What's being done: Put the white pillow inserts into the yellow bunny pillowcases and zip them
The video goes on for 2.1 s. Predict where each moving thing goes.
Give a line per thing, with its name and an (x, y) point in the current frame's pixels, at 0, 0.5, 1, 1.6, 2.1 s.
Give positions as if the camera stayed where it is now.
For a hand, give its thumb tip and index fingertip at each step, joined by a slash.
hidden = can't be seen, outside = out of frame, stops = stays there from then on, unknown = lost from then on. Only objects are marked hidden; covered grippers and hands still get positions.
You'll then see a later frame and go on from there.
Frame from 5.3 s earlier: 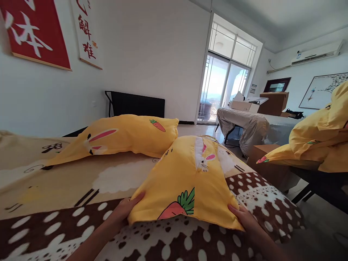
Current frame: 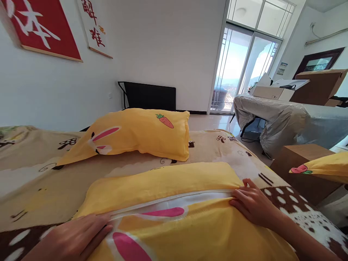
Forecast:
yellow bunny pillowcase with white insert: (169, 216) (148, 216) (149, 210) (147, 205) (146, 209)
right hand: (232, 198)/(235, 202) (218, 187)/(223, 188) (211, 189)/(204, 183) (221, 176)/(216, 178) (218, 175)/(213, 170)

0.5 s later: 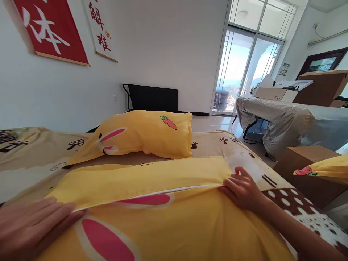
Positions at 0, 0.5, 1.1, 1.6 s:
yellow bunny pillowcase with white insert: (155, 214) (156, 208) (154, 203) (152, 208)
right hand: (222, 187)/(227, 188) (215, 189)/(208, 183) (225, 176)/(220, 178) (222, 176)/(217, 170)

